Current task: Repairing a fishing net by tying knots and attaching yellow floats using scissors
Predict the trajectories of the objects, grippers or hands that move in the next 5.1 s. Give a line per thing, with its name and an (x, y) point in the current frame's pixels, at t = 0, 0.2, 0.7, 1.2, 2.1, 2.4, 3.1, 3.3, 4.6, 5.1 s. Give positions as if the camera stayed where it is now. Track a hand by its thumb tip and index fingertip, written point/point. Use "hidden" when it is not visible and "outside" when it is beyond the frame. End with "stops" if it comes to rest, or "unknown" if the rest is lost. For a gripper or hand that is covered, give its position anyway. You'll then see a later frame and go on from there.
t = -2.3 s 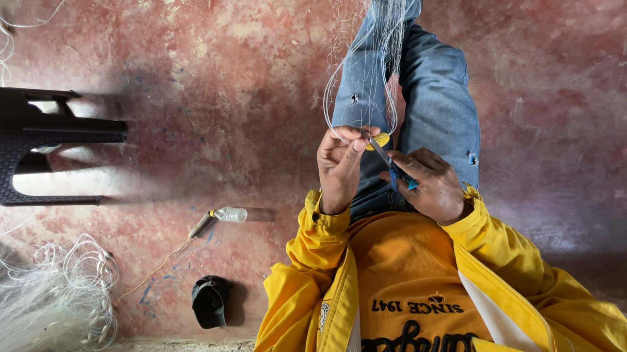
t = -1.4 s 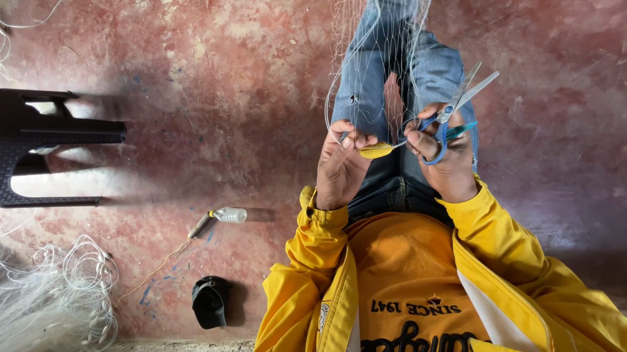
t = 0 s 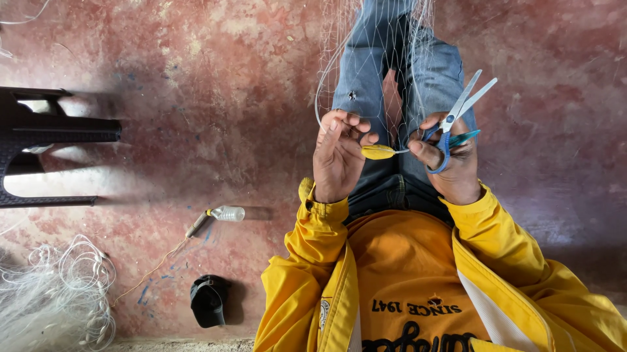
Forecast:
blue-handled scissors: (450, 121) (450, 122) (445, 128) (456, 134) (449, 132) (446, 133) (439, 136) (439, 137) (455, 124) (448, 146)
white fishing net with rope: (374, 76) (375, 76) (369, 76) (369, 75) (379, 75) (377, 76) (374, 76) (374, 76) (356, 74) (328, 70)
yellow float: (377, 152) (377, 152) (375, 153) (390, 153) (388, 161) (384, 161) (380, 164) (380, 166) (373, 147) (351, 141)
turquoise netting needle: (464, 137) (465, 138) (460, 144) (471, 148) (464, 147) (458, 149) (453, 151) (454, 151) (468, 143) (458, 151)
left hand: (335, 125)/(344, 115) (335, 125)/(343, 114) (327, 125)/(334, 118) (321, 125)/(325, 119) (322, 137)/(328, 143) (320, 135)/(327, 143) (316, 134)/(326, 144) (316, 134)/(327, 145) (313, 132)/(321, 136) (293, 124)/(299, 130)
right hand: (411, 140)/(426, 125) (411, 140)/(427, 124) (409, 147)/(425, 130) (421, 152)/(435, 135) (415, 151)/(429, 135) (413, 154)/(425, 136) (406, 158)/(419, 140) (406, 159)/(418, 141) (424, 142)/(437, 123) (434, 175)/(451, 142)

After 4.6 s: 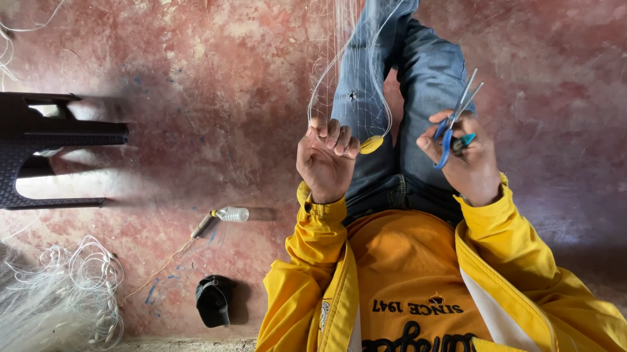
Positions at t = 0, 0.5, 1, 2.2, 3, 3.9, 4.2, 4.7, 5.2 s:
blue-handled scissors: (453, 121) (447, 144) (441, 156) hidden hidden hidden hidden hidden hidden
white fishing net with rope: (353, 73) (324, 69) (328, 69) (379, 69) (367, 70) (352, 62) (362, 59) (365, 57) (369, 52)
yellow float: (370, 145) (348, 139) (348, 146) (395, 148) (387, 146) (377, 132) (385, 135) (389, 134) (383, 136)
turquoise netting needle: (466, 140) (458, 149) hidden (434, 138) (453, 138) (383, 122) (395, 124) (395, 117) (395, 106)
left hand: (311, 131)/(319, 135) (290, 123)/(297, 129) (302, 135)/(313, 116) (355, 128)/(353, 132) (317, 115)/(323, 108) (351, 129)/(341, 134) (361, 129)/(352, 131) (368, 129)/(363, 130) (376, 116)/(369, 125)
right hand: (422, 139)/(435, 120) (434, 173)/(451, 140) (436, 182)/(445, 172) (415, 140)/(400, 121) (424, 138)/(422, 142) (388, 123)/(379, 113) (396, 124)/(389, 111) (402, 119)/(398, 105) (393, 103)/(388, 94)

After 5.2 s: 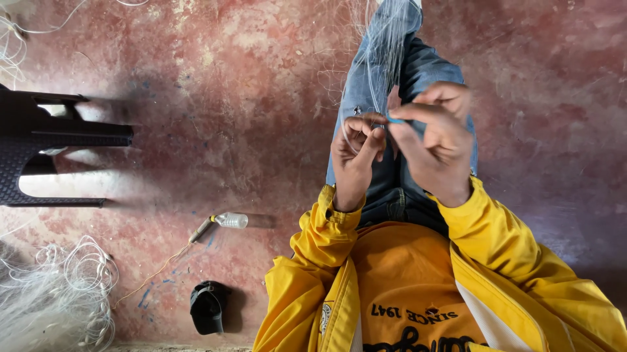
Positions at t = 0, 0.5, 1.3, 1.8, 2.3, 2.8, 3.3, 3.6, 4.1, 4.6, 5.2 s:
white fishing net with rope: (374, 68) (358, 71) (354, 77) (356, 77) (355, 77) (350, 75) (350, 74) (367, 78) (365, 77) (355, 73) (355, 74)
yellow float: (385, 148) (379, 150) (378, 164) (378, 159) (378, 154) (374, 155) (370, 156) (384, 171) (383, 161) (371, 155) hidden
turquoise netting needle: (398, 120) (463, 106) (408, 163) (401, 192) (438, 183) (432, 149) (441, 148) (429, 173) (443, 185) (453, 157) (421, 160)
left hand: (379, 129)/(372, 137) (368, 134)/(352, 144) (359, 143)/(343, 150) (368, 145)/(351, 149) (375, 143)/(351, 145) (375, 147)/(347, 154) (362, 149)/(339, 152) (362, 153)/(345, 150) (367, 147)/(350, 145) (372, 145)/(347, 151) (385, 150)/(361, 160)
right hand: (396, 117)/(391, 109) (485, 99)/(487, 91) (378, 153)/(369, 148) (363, 180)/(354, 181) (383, 190)/(381, 178) (386, 142)/(397, 141) (401, 144)/(402, 139) (388, 159)/(382, 153) (388, 181)/(381, 180) (394, 158)/(413, 143) (386, 132)/(383, 131)

